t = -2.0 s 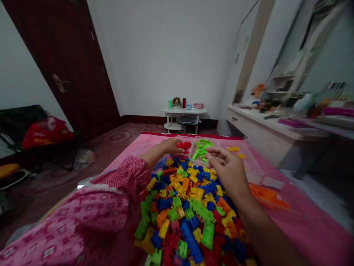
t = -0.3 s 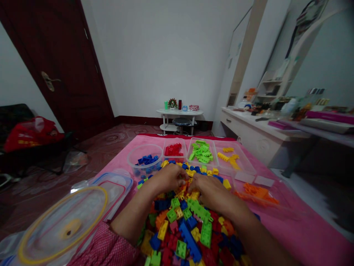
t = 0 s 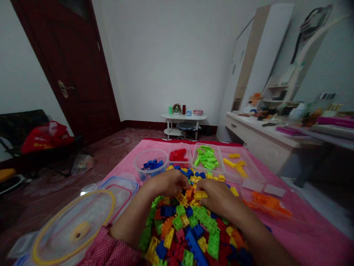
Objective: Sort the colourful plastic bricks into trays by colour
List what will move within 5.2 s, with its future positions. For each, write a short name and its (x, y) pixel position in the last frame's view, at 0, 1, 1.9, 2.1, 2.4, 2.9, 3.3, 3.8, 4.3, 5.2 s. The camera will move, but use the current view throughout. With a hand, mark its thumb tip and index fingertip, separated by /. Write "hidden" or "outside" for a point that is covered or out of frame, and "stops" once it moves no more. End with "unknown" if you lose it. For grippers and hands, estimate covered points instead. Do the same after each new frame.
pile of mixed colourful bricks: (191, 225) (191, 225) (191, 225) (191, 225) (191, 225) (191, 225) (196, 225) (194, 217) (189, 206) (189, 200)
long yellow brick: (183, 199) (194, 179) (191, 166) (194, 168) (226, 154) (247, 171) stops
small yellow brick: (201, 195) (203, 178) (206, 167) (210, 169) (240, 158) hidden hidden hidden hidden hidden
left hand: (177, 191)/(190, 190) (191, 178)/(187, 181) (199, 172)/(193, 164) (200, 173)/(196, 166) (198, 169)/(196, 166) (213, 195)/(214, 185) outside outside (243, 237)/(236, 223) outside/(283, 249)
right hand: (205, 199)/(198, 192) (200, 181)/(197, 170) (202, 168)/(199, 162) (201, 170)/(200, 165) (230, 158)/(233, 154) (256, 155)/(259, 154) (262, 149)/(267, 147) (284, 144)/(286, 138) (284, 144)/(285, 138) (274, 146)/(272, 141)

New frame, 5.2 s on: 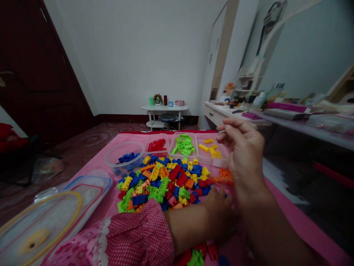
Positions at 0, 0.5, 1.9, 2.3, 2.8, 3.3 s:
pile of mixed colourful bricks: (165, 185) (162, 193) (160, 201) (156, 206) stops
left hand: (239, 225)/(237, 208) (192, 191)/(190, 184) (178, 171)/(179, 164) (156, 157)/(158, 159) (158, 169)/(161, 164) (149, 162)/(159, 156)
right hand: (227, 126)/(226, 122) (215, 130)/(213, 126) (195, 140)/(192, 137) (173, 166)/(166, 162) (175, 166)/(168, 164) (175, 173)/(167, 175)

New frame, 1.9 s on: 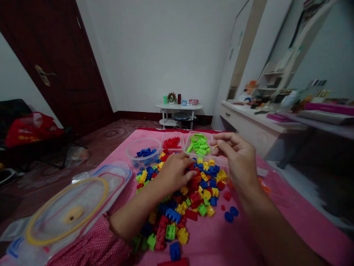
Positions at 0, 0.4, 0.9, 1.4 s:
left hand: (197, 171)/(197, 163) (174, 155)/(175, 156) (175, 166)/(178, 162) (167, 158)/(176, 154)
right hand: (219, 140)/(215, 137) (190, 165)/(184, 161) (193, 166)/(185, 163) (193, 172)/(184, 173)

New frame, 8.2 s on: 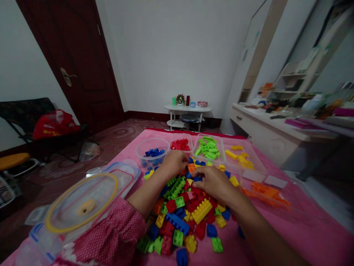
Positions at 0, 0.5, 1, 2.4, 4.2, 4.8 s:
small blue brick: hidden hidden (186, 170) (161, 140) hidden hidden
left hand: (186, 163)/(189, 162) (183, 155)/(188, 160) (189, 175)/(189, 172) (169, 139)/(168, 139) (191, 154)/(195, 156) (192, 154)/(198, 158)
right hand: (195, 183)/(193, 177) (203, 173)/(201, 169) (202, 177)/(199, 175) (193, 169)/(187, 167) (210, 170)/(207, 165) (198, 163)/(195, 155)

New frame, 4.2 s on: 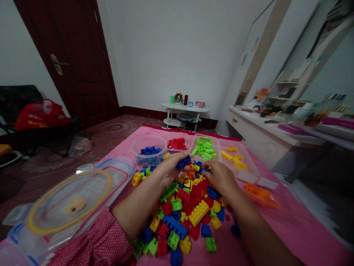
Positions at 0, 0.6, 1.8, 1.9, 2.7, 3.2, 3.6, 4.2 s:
handful of blue bricks: (184, 163) (188, 166) (148, 151) stops
wide orange brick: hidden hidden hidden hidden (197, 179) (199, 166) (198, 165) (204, 166)
small orange brick: hidden hidden hidden hidden (180, 171) (184, 164) (187, 159) (195, 160)
left hand: (189, 154)/(193, 156) (191, 154)/(196, 158) (171, 146)/(174, 144) (173, 150)/(175, 149) (175, 175)/(183, 168) (179, 175)/(188, 173) (187, 166)/(189, 165) (195, 165)/(196, 150)
right hand: (206, 171)/(203, 165) (196, 163)/(193, 155) (169, 190)/(161, 174) (178, 179)/(171, 167) (190, 181)/(198, 178) (196, 162)/(199, 161) (198, 162)/(198, 155) (196, 163)/(197, 157)

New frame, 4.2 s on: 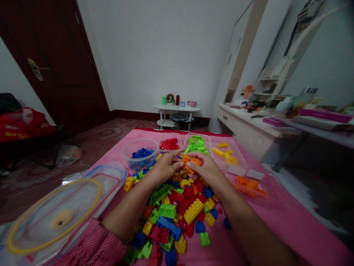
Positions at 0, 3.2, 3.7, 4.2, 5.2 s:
wide orange brick: (194, 164) (243, 185) stops
left hand: (186, 164)/(186, 149) (178, 160)/(182, 156) (178, 160)/(181, 156) (159, 144)/(163, 141) (159, 147)/(162, 146)

